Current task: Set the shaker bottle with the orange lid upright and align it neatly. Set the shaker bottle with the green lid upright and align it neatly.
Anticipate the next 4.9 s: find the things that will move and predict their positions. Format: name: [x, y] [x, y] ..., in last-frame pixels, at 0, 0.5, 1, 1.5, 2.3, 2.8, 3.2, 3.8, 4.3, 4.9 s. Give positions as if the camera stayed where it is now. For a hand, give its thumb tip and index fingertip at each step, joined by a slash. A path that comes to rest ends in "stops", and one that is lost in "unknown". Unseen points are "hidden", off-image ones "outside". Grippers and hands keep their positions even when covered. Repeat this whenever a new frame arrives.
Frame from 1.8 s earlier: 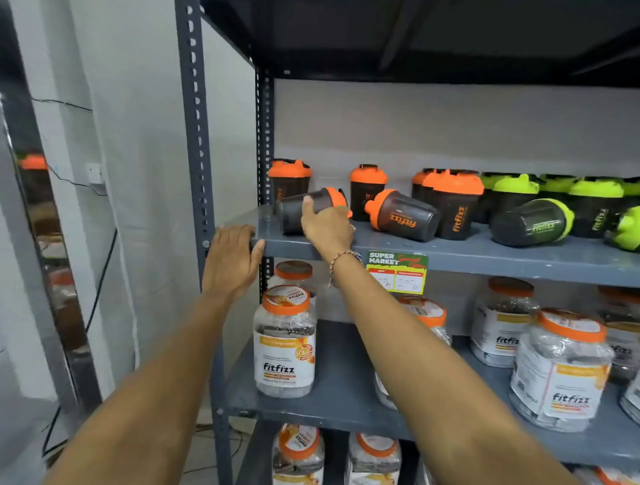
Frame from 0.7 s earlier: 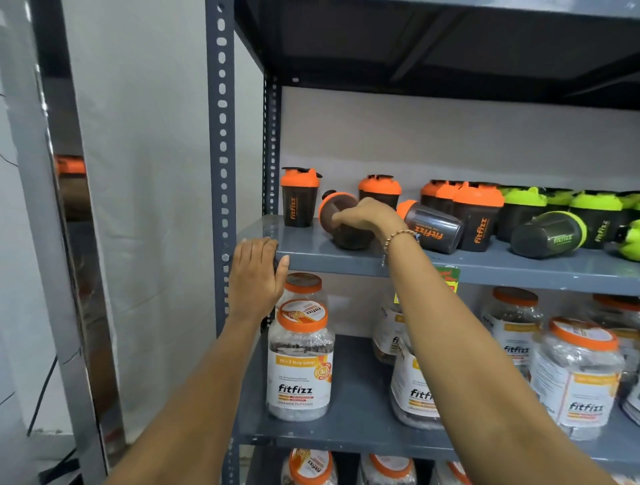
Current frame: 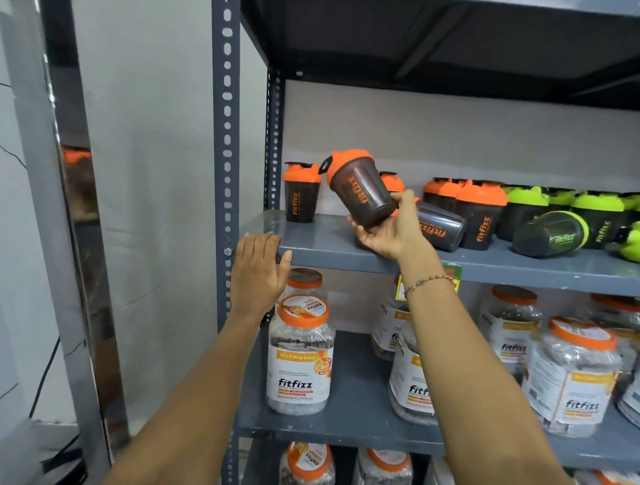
orange-lid shaker bottle: [358, 187] [359, 192] [339, 183] [321, 199] stops
orange-lid shaker bottle: [436, 225] [436, 225] [436, 225] [436, 225] [427, 223] [423, 225] [424, 198] [381, 205] stops
left hand: [286, 254]/[273, 243] [287, 255]/[274, 243] [287, 255]/[273, 243] [285, 253]/[272, 243] [344, 254]/[336, 248] [343, 260]/[333, 248] [343, 260]/[333, 247] [342, 260]/[333, 247] [367, 255]/[364, 249] [509, 274]/[489, 266]
right hand: [384, 192]/[358, 199] [364, 190]/[346, 197] [336, 191]/[335, 201] [316, 225]/[322, 220] [441, 225]/[455, 206] [430, 243]/[446, 235] [402, 219]/[400, 215] [363, 236]/[379, 225] [453, 219]/[452, 214] [573, 221]/[599, 236]

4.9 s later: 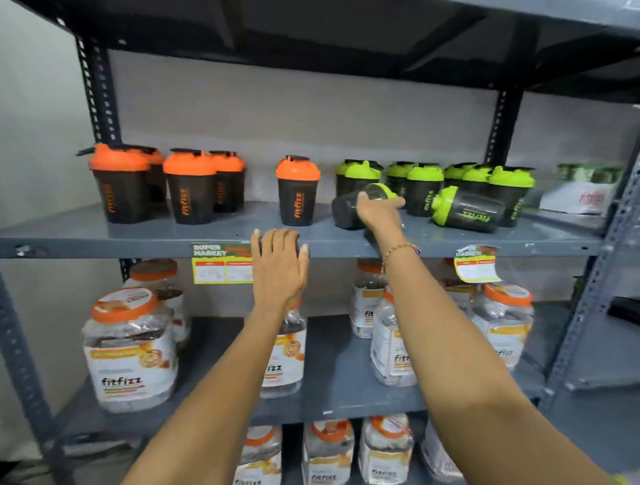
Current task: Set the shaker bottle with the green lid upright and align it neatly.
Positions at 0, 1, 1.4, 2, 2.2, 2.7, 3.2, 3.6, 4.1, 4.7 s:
green-lid shaker bottle: [361, 207] [370, 206] [368, 195] [353, 190] stops
green-lid shaker bottle: [467, 210] [467, 210] [467, 210] [467, 210] [467, 210] [456, 211] [450, 212] [444, 187] [422, 196] [423, 197]
left hand: [302, 247]/[294, 241] [296, 247]/[293, 239] [297, 246]/[294, 238] [296, 248]/[291, 237] [296, 247]/[291, 238] [379, 243]/[369, 239] [387, 245]/[371, 237] [387, 245]/[373, 237] [389, 246]/[374, 238] [374, 216]/[341, 198]
right hand: [366, 192]/[396, 205] [365, 196]/[388, 200] [365, 197]/[376, 204] [333, 218]/[367, 207] [331, 218]/[371, 204] [462, 196]/[460, 183] [481, 229]/[485, 208] [475, 199]/[466, 206] [430, 226]/[430, 211] [429, 218]/[453, 196]

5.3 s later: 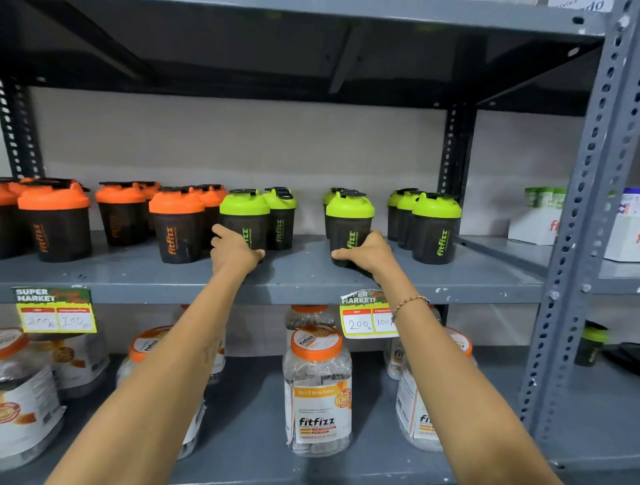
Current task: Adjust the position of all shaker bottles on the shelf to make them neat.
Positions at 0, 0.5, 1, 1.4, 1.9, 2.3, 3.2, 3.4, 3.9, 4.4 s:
green-lid shaker bottle: [245, 222] [277, 222] stops
left hand: [264, 251]/[221, 233] [301, 251]/[257, 234] [290, 256]/[256, 240] [289, 256]/[256, 240] [289, 256]/[258, 241] [289, 256]/[247, 236] [195, 252]/[159, 239] [195, 251]/[159, 240] [166, 247]/[130, 234] outside
right hand: [332, 254]/[362, 242] [342, 253]/[378, 234] [340, 254]/[374, 236] [337, 255]/[371, 238] [337, 256]/[371, 238] [343, 252]/[373, 231] [248, 256]/[294, 241] [248, 255]/[293, 240] [256, 241]/[299, 238] [56, 253]/[96, 245]

